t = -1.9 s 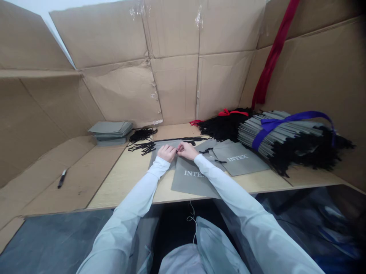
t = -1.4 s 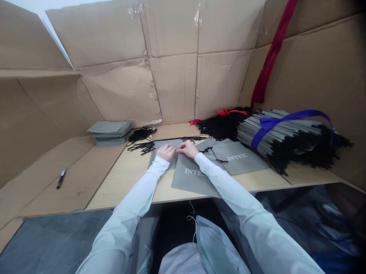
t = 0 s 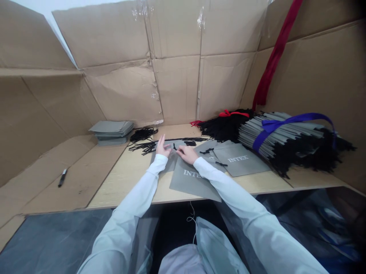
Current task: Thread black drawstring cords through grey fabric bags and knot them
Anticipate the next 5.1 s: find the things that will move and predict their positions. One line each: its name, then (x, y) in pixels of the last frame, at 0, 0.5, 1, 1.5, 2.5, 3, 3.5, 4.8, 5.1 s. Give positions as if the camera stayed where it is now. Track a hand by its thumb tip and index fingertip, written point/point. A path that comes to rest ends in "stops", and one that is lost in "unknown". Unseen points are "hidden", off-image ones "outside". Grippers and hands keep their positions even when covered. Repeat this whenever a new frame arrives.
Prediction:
grey INTEX fabric bag: (193, 176) (190, 175) (211, 162) (236, 159) stops
grey INTEX fabric bag: (169, 155) (169, 155) (169, 155) (174, 156) (187, 173) (198, 156) (203, 153) stops
black drawstring cord: (175, 147) (172, 146) (189, 140) (194, 152) hidden hidden hidden hidden hidden
black drawstring cord: hidden hidden hidden (178, 140) (176, 151) (183, 150) (178, 149) (178, 154) (175, 154)
left hand: (173, 147)/(171, 139) (174, 145)/(173, 143) (168, 146)/(168, 140) (167, 152)/(168, 144) (174, 162)/(176, 159) (193, 164)/(190, 163) (177, 155)/(180, 153) (178, 154)/(173, 149) (178, 157)/(172, 150)
right hand: (177, 152)/(178, 153) (175, 153)/(180, 150) (189, 137)/(194, 142) (197, 145)/(195, 143) (188, 134)/(190, 134) (177, 139)/(177, 138) (178, 144)/(180, 145) (179, 152)/(179, 154) (178, 153)/(179, 155)

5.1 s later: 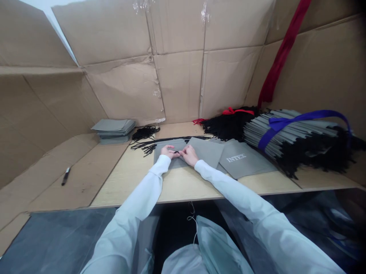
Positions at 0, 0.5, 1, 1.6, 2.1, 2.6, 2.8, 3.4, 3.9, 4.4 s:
left hand: (181, 156)/(174, 149) (180, 156)/(174, 150) (181, 154)/(175, 150) (179, 156)/(174, 149) (181, 156)/(174, 148) (181, 153)/(178, 146) (181, 152)/(177, 144) (178, 150)/(175, 143) (175, 148)/(176, 145) (179, 151)/(176, 147)
right hand: (180, 152)/(181, 154) (180, 152)/(181, 154) (180, 152)/(182, 154) (180, 154)/(180, 156) (180, 153)/(180, 157) (181, 151)/(177, 150) (180, 153)/(176, 149) (179, 151)/(178, 148) stops

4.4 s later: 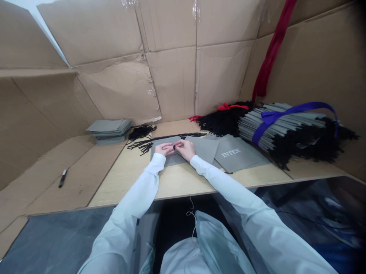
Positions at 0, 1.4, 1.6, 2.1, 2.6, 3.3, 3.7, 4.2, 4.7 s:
left hand: (174, 148)/(172, 145) (169, 150)/(170, 144) (171, 150)/(170, 144) (172, 151)/(174, 146) (173, 145)/(173, 147) (174, 144)/(175, 149) (176, 143)/(174, 150) (170, 141)/(168, 148) (173, 144)/(171, 148)

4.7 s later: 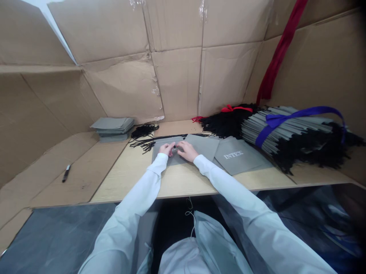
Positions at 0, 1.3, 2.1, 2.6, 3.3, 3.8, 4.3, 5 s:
grey INTEX fabric bag: (202, 149) (203, 151) (203, 151) (203, 151) (207, 151) (210, 152) (208, 151) (204, 152)
left hand: (175, 143)/(174, 148) (177, 148)/(176, 145) (180, 155)/(181, 145) (180, 151)/(181, 149) (179, 148)/(178, 149) (179, 149)/(178, 150) (177, 149)/(176, 150) (180, 151)/(179, 148)

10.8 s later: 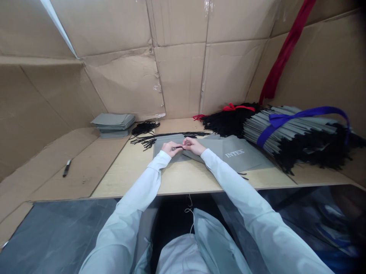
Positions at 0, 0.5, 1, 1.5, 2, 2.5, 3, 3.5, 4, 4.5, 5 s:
left hand: (182, 149)/(183, 147) (181, 147)/(182, 145) (181, 147)/(182, 145) (183, 151)/(183, 148) (180, 151)/(179, 151) (179, 152)/(177, 152) (179, 149)/(178, 146) (177, 147)/(176, 145) stops
right hand: (183, 147)/(184, 146) (184, 148)/(183, 147) (183, 147)/(183, 146) (186, 150)/(186, 150) (182, 151)/(182, 150) (183, 151)/(183, 152) (183, 148)/(183, 148) (178, 148)/(179, 147) stops

